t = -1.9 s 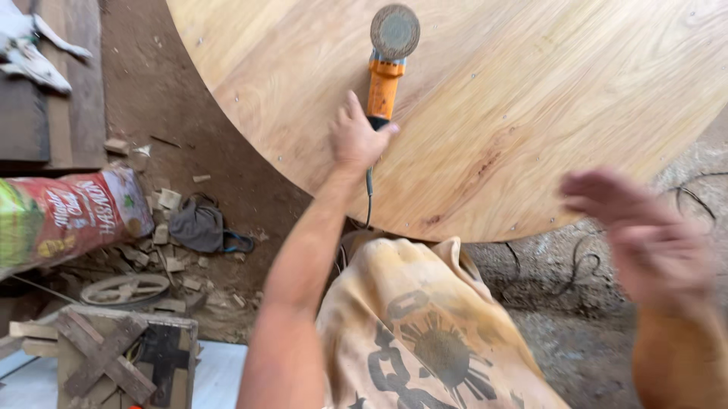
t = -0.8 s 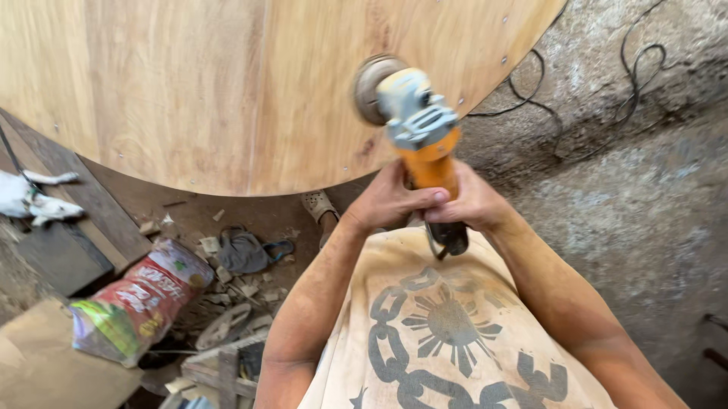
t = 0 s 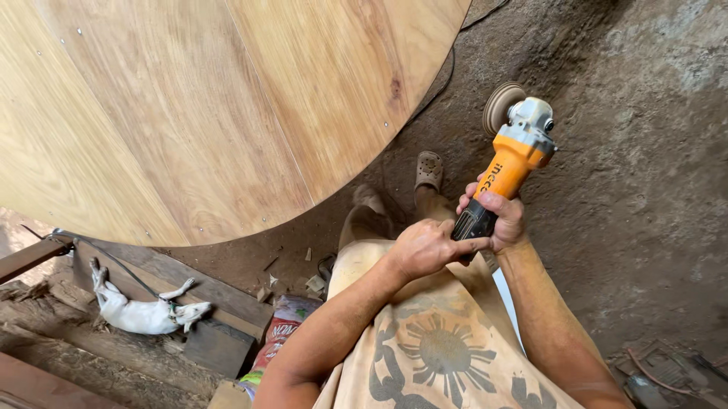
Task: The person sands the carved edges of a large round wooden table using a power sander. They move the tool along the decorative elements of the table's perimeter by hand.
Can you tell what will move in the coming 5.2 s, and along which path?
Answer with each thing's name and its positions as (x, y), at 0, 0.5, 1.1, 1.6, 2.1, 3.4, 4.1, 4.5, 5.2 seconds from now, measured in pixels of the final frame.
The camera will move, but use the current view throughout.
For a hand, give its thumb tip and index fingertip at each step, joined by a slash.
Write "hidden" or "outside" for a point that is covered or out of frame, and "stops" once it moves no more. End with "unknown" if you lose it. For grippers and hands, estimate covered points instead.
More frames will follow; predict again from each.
orange corded angle grinder with sanding disc: (512, 161) (486, 228) (468, 241) (490, 169) (481, 174) (379, 163) (401, 137) (460, 113) (431, 142)
left hand: (460, 251)/(493, 244) (394, 262)/(399, 227) (299, 296)/(306, 288) (418, 228)/(443, 234) (413, 239)/(437, 246) (336, 241)/(319, 238) (339, 241)/(321, 237) (339, 240)/(322, 237) (340, 235)/(322, 233)
right hand: (486, 195)/(482, 175) (461, 251)/(466, 234) (430, 256)/(442, 237) (456, 205)/(458, 182) (442, 230)/(442, 214) (405, 226)/(404, 211) (414, 207)/(414, 197) (450, 192)/(447, 172) (432, 194)/(429, 175)

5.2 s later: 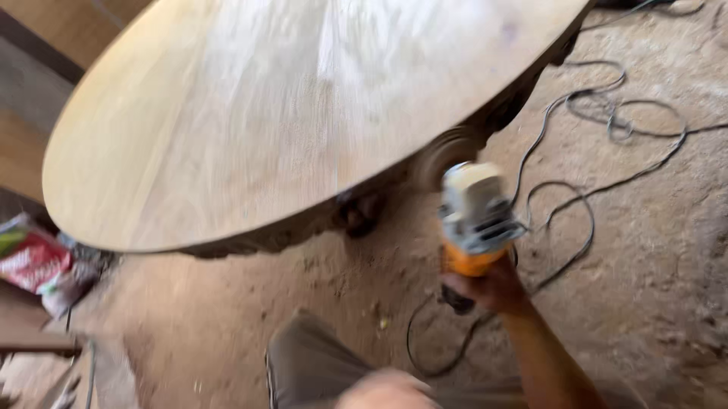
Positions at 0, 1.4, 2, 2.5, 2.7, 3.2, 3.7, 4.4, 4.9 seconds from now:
orange corded angle grinder with sanding disc: (475, 233) (476, 219) (469, 206) (526, 187) (518, 176) (526, 171) (560, 172) (505, 203) (429, 228)
left hand: (277, 220)/(248, 180) (270, 227)/(232, 166) (266, 209)/(238, 162) (273, 213)/(240, 165) (270, 208)/(236, 159) (258, 209)/(230, 158) (278, 204)/(251, 164) (273, 206)/(237, 168) (282, 206)/(245, 165)
right hand: (458, 258)/(457, 229) (445, 259)/(445, 230) (456, 254)/(455, 225) (505, 234)/(494, 196) (497, 225)/(486, 196) (503, 223)/(494, 186) (523, 220)/(516, 186) (463, 243)/(471, 201) (423, 270)/(429, 238)

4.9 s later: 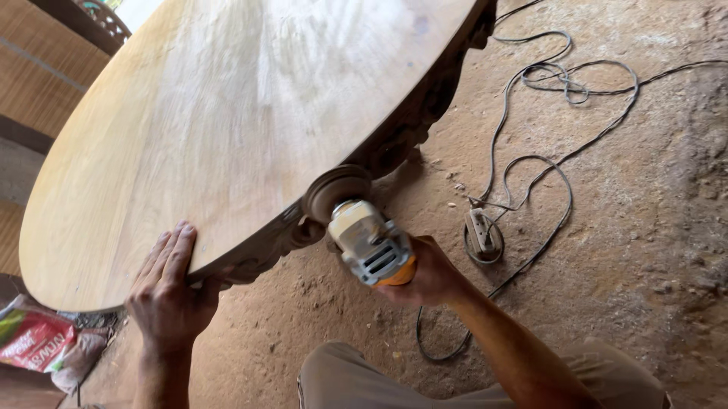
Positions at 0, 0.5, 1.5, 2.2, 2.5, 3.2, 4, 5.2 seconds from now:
orange corded angle grinder with sanding disc: (375, 250) (459, 176) (466, 155) (456, 170) (351, 260) (369, 256) (358, 263) (357, 243)
left hand: (229, 256)/(189, 226) (212, 256)/(187, 225) (224, 255)/(184, 226) (222, 253)/(184, 226) (216, 254)/(188, 225) (232, 257)/(193, 220) (194, 240)/(192, 222) (206, 220)/(207, 200)
right hand: (377, 291)/(377, 259) (446, 221)/(437, 181) (439, 205)/(437, 180) (427, 232)/(425, 209) (358, 297)/(359, 273) (371, 297)/(369, 270) (361, 302)/(359, 272) (368, 285)/(362, 250)

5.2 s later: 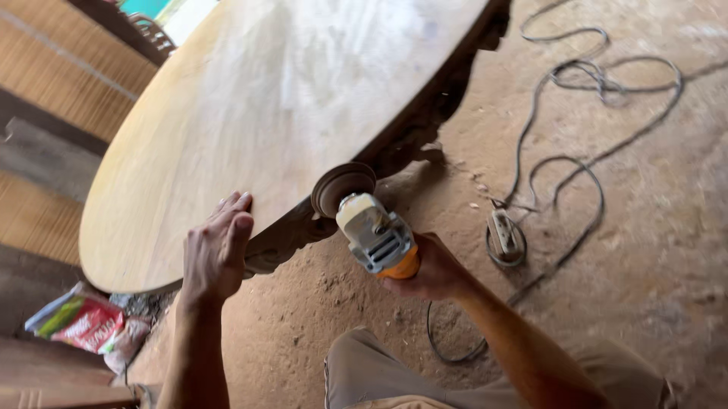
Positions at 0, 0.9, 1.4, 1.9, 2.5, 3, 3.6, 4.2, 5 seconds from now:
orange corded angle grinder with sanding disc: (379, 241) (470, 168) (446, 204) (440, 214) (278, 317) (288, 315) (306, 304) (352, 284) (357, 269)
left hand: (242, 213)/(244, 196) (312, 204)/(268, 181) (292, 190)/(283, 180) (249, 262)/(264, 241) (269, 364)/(295, 333) (259, 368)/(294, 325) (283, 356)/(313, 315) (320, 343)/(341, 300) (326, 330)/(336, 281)
right hand: (388, 282)/(384, 248) (462, 216)/(451, 186) (438, 253)/(425, 219) (420, 266)/(419, 233) (296, 353)/(300, 325) (302, 357)/(308, 336) (320, 350)/(325, 323) (357, 330)/(361, 294) (355, 315)/(361, 280)

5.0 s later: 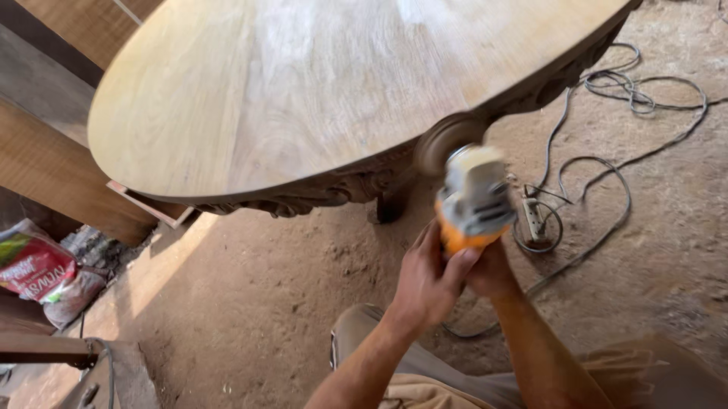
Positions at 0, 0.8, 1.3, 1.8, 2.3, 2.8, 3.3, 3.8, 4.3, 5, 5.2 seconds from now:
orange corded angle grinder with sanding disc: (473, 204) (468, 214) (510, 187) (431, 220) (486, 190) (440, 209) (307, 250) (315, 253) (334, 249) (309, 249) (352, 247)
left hand: (477, 246)/(452, 213) (464, 257)/(455, 225) (505, 231)/(473, 196) (445, 259)/(444, 232) (491, 238)/(458, 205) (420, 260)/(417, 225) (301, 291)/(326, 262) (295, 299)/(332, 268) (310, 295)/(342, 264) (289, 292)/(325, 265) (316, 291)/(350, 259)
right hand: (443, 256)/(449, 224) (437, 264)/(443, 231) (470, 225)/(478, 199) (417, 267)/(423, 246) (457, 243)/(466, 206) (412, 253)/(418, 230) (315, 291)/(323, 259) (325, 298)/(334, 267) (338, 288)/(342, 274) (314, 287)/(320, 267) (340, 283)/(345, 270)

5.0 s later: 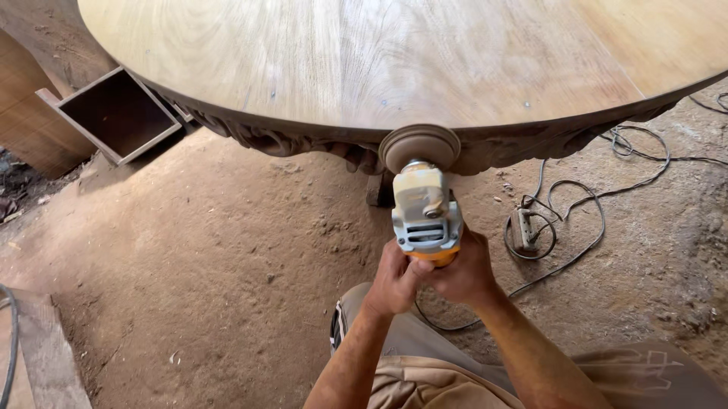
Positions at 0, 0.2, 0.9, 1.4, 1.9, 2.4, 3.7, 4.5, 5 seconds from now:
orange corded angle grinder with sanding disc: (425, 219) (486, 222) (476, 221) (547, 212) (554, 214) (519, 216) (397, 219) (387, 218) (410, 213)
left hand: (430, 260)/(444, 238) (471, 261)/(477, 234) (481, 257)/(484, 235) (548, 255)/(522, 225) (572, 252)/(543, 225) (552, 256)/(538, 235) (404, 265)/(421, 235) (385, 271)/(422, 248) (400, 269)/(432, 244)
right hand: (410, 261)/(421, 241) (446, 260)/(453, 247) (449, 256)/(455, 238) (497, 258)/(501, 239) (508, 256)/(513, 237) (496, 255)/(500, 234) (402, 264)/(414, 231) (398, 270)/(412, 236) (417, 271)/(430, 239)

